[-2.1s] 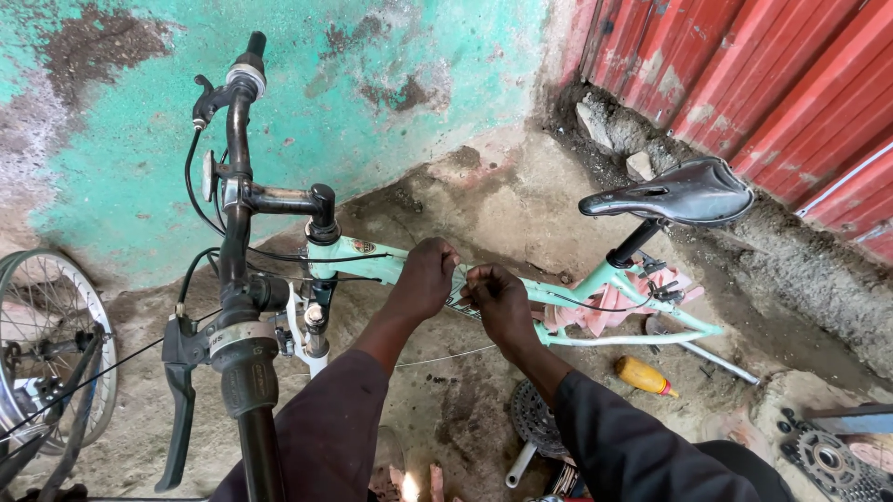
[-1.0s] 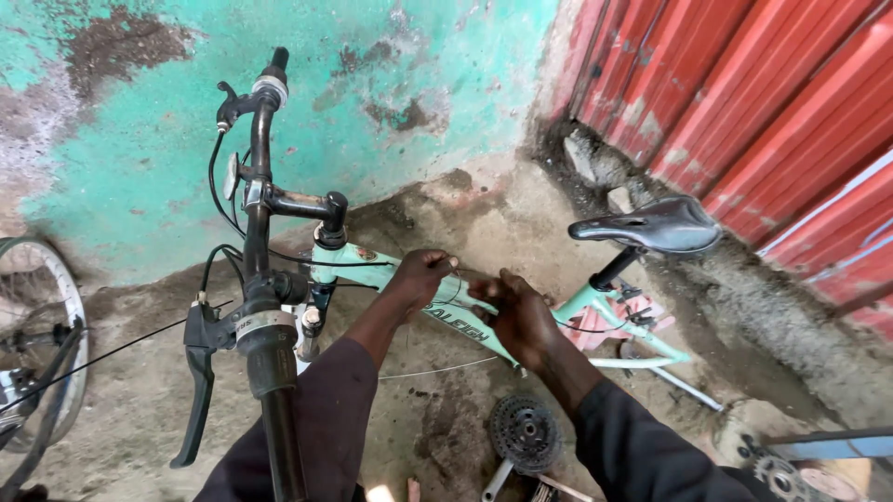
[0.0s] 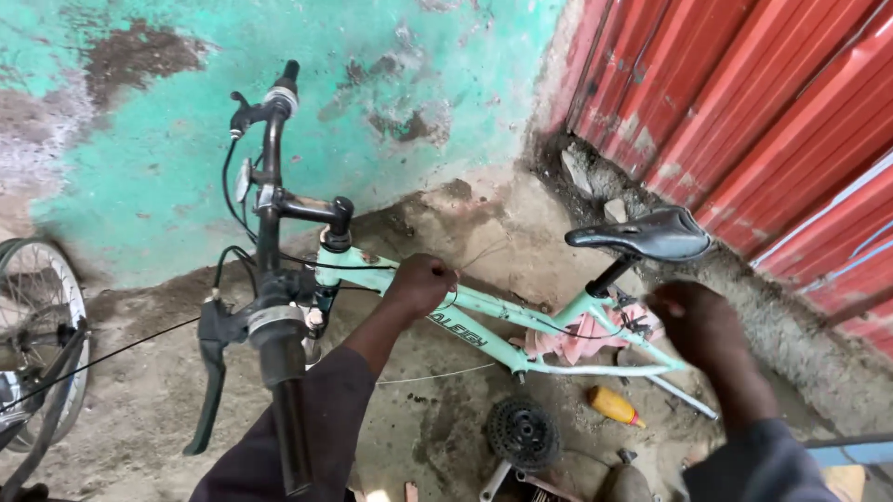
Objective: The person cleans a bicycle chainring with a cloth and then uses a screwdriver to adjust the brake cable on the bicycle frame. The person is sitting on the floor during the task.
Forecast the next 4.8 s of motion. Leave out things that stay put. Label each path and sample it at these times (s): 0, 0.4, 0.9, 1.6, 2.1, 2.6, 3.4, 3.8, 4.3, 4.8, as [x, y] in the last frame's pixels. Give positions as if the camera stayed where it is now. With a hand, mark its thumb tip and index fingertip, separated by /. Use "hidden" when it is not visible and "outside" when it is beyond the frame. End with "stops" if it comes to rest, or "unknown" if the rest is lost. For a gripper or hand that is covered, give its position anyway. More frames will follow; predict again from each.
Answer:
thin brake cable: [458, 275] [457, 283] [471, 293] [477, 303] [478, 293] [478, 290] [479, 294] [478, 296] [473, 291] [467, 285]
chainring with crank arm: [523, 431] [523, 431] [523, 431] [523, 431] [523, 431] [523, 431] [497, 451] outside outside outside
dirty pinkish-brown cloth: [407, 494] [407, 494] [407, 494] outside outside outside stops
left hand: [454, 276]/[443, 293] [454, 284]/[445, 299] [462, 300]/[440, 312] [464, 308]/[446, 311] [465, 303]/[448, 304] [463, 300]/[444, 308] [462, 300]/[446, 306] [467, 301]/[452, 306] [462, 300]/[444, 313] [455, 286]/[448, 299]
right hand: [653, 299]/[667, 293] [471, 318]/[478, 283] [473, 363]/[475, 354] outside outside [509, 453]/[516, 471] [518, 482]/[511, 491] outside outside [536, 399]/[527, 398]

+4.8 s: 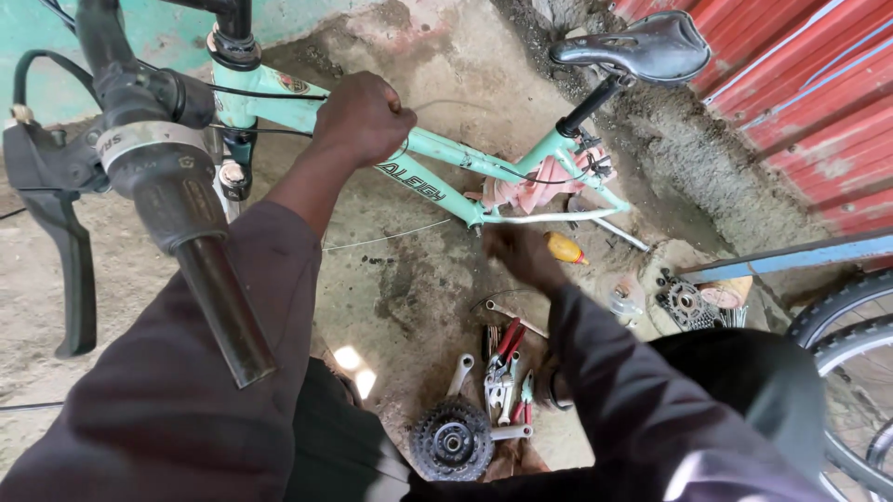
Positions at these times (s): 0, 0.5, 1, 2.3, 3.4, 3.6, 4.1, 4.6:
thin brake cable: [413, 114] [402, 124] [393, 122] [393, 126] [382, 134] [380, 136] [408, 123] [452, 150]
left hand: [399, 116]/[390, 134] [397, 130]/[392, 149] [385, 105]/[389, 125] [388, 102]/[385, 115] [372, 96]/[377, 110] [382, 106]/[385, 119] [388, 107]/[386, 119] [390, 140]/[381, 158]
right hand: [493, 246]/[483, 246] [422, 123]/[413, 94] [388, 141]/[402, 99] [408, 141]/[410, 127] [384, 146]/[381, 141] [385, 142]/[381, 152] [439, 136]/[460, 165] [581, 181]/[568, 174]

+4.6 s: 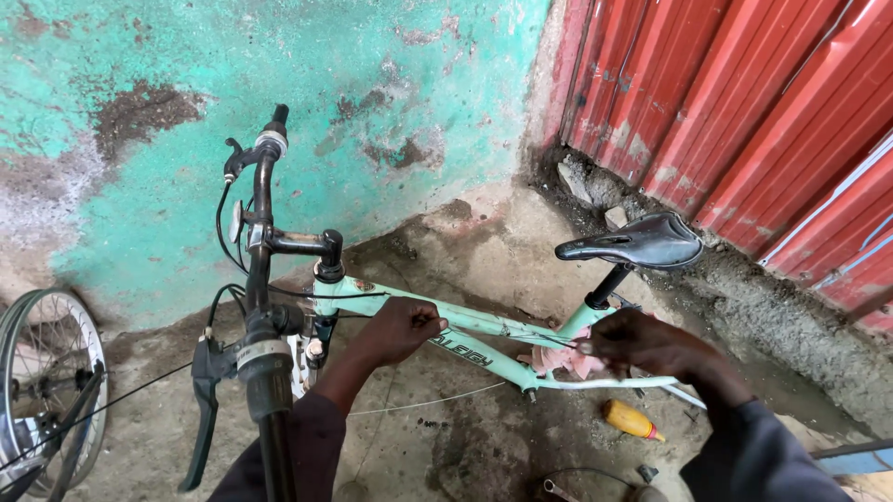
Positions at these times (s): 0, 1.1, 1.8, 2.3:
thin brake cable: [488, 329] [442, 393] [436, 393] [440, 353]
left hand: [438, 325]/[431, 338] [429, 376]/[431, 378] [411, 367]/[419, 366] [415, 368]/[423, 374]
right hand: [605, 355]/[596, 346] [469, 372]/[443, 400] [446, 375]/[453, 378] [449, 352]/[445, 350]

